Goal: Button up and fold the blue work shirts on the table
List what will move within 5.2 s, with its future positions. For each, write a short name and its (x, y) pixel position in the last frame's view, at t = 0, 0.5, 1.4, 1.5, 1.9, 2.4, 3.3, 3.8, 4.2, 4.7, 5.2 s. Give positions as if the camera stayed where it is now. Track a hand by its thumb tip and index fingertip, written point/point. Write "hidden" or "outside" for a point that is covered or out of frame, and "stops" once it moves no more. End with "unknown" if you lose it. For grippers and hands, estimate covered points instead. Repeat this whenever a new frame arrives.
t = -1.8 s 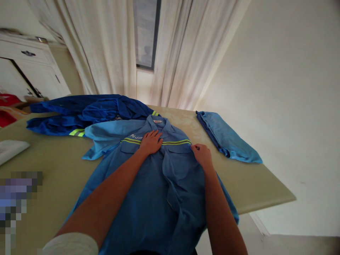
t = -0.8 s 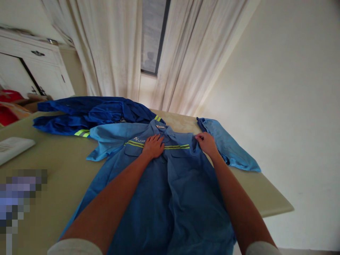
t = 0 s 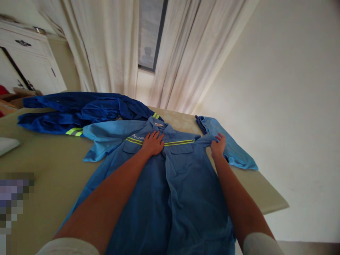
light blue short-sleeved work shirt with yellow chest stripes: (165, 174) (161, 166) (158, 169) (158, 169) (158, 169) (158, 169) (160, 173) (165, 170) (163, 168) (163, 166) (162, 171)
right hand: (212, 141)/(218, 133) (165, 159)/(166, 146) (167, 155)/(167, 145) (168, 155)/(168, 146) (168, 164)/(166, 155) (164, 222)/(165, 195) (166, 209)/(170, 192) (183, 178)/(178, 169) (168, 169)/(171, 158) (169, 148)/(167, 148) (167, 154)/(166, 151)

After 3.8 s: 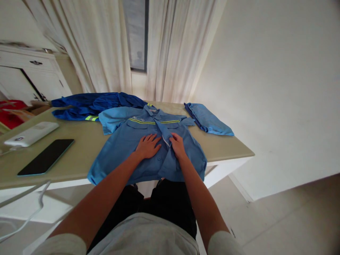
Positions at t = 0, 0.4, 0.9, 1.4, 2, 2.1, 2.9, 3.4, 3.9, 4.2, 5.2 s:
left hand: (160, 144)/(160, 138) (161, 144)/(160, 138) (158, 130)/(157, 131) (156, 127)/(157, 130) (154, 131)/(155, 129) (155, 131)/(155, 130) (154, 131)/(155, 131) (154, 131)/(155, 131) (155, 131)/(155, 131) (155, 131)/(154, 130) (154, 129)/(155, 128)
right hand: (170, 139)/(166, 135) (160, 136)/(162, 130) (160, 125)/(159, 126) (159, 128)/(158, 127) (156, 131)/(156, 130) (157, 130)/(157, 129) (157, 130)/(158, 130) (157, 130)/(156, 130) (157, 130)/(155, 130) (158, 127)/(157, 131) (157, 131)/(156, 129)

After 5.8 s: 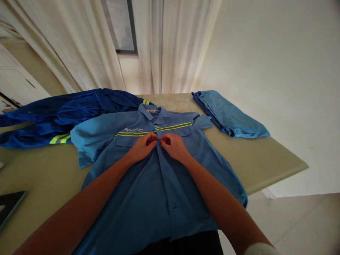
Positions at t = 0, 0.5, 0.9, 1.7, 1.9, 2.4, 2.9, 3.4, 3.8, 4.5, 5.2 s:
light blue short-sleeved work shirt with yellow chest stripes: (161, 158) (162, 158) (161, 158) (162, 158) (162, 158) (162, 158) (162, 159) (163, 158) (163, 158) (164, 163) (165, 166)
left hand: (157, 143)/(158, 140) (157, 144)/(159, 143) (156, 144)/(159, 140) (155, 143)/(159, 143) (156, 143)/(159, 143) (158, 145)/(161, 145) (158, 145)/(162, 147) (159, 145)/(158, 144) (159, 143)/(158, 143) (148, 162)/(154, 154) (164, 166)/(166, 162)
right hand: (162, 142)/(160, 143) (162, 141)/(160, 141) (161, 143)/(159, 142) (162, 143)/(161, 143) (163, 145)/(162, 144) (162, 143)/(162, 142) (160, 139)/(161, 141) (160, 141)/(160, 142) (161, 138)/(161, 140) (164, 168)/(165, 165) (171, 163)/(169, 161)

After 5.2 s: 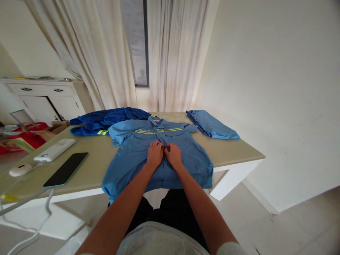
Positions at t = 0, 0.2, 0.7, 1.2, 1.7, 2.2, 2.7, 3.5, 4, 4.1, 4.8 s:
right hand: (166, 148)/(165, 147) (167, 147)/(167, 146) (165, 148)/(164, 148) (164, 148)/(163, 147) (164, 149)/(164, 148) (163, 149)/(163, 150) (163, 150)/(162, 150) (165, 147)/(165, 148) (170, 142)/(168, 142) (170, 144)/(168, 144) (173, 157)/(171, 152)

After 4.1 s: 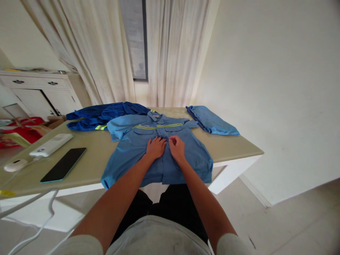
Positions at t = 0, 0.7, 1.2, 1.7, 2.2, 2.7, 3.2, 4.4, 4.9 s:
left hand: (165, 142)/(166, 140) (162, 141)/(162, 142) (163, 139)/(161, 140) (165, 158)/(167, 160) (166, 159)/(167, 157) (166, 158)/(167, 159) (165, 157)/(166, 157) (162, 157)/(166, 159) (165, 156)/(165, 157)
right hand: (170, 140)/(168, 140) (173, 153)/(170, 148) (175, 151)/(171, 147) (171, 155)/(168, 153) (171, 158)/(168, 158) (169, 158)/(168, 158) (170, 156)/(169, 160) (168, 159)/(167, 158) (168, 160)/(168, 160)

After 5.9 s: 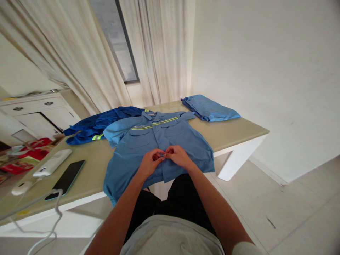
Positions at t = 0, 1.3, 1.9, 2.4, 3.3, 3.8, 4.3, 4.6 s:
left hand: (164, 158)/(164, 155) (163, 157)/(163, 155) (134, 180)/(130, 168) unknown
right hand: (164, 155)/(165, 156) (165, 155)/(165, 156) (165, 158)/(162, 152) (167, 141)/(170, 142) (158, 117)/(159, 112) (161, 115)/(159, 111) (166, 129)/(163, 125) (164, 127)/(163, 125)

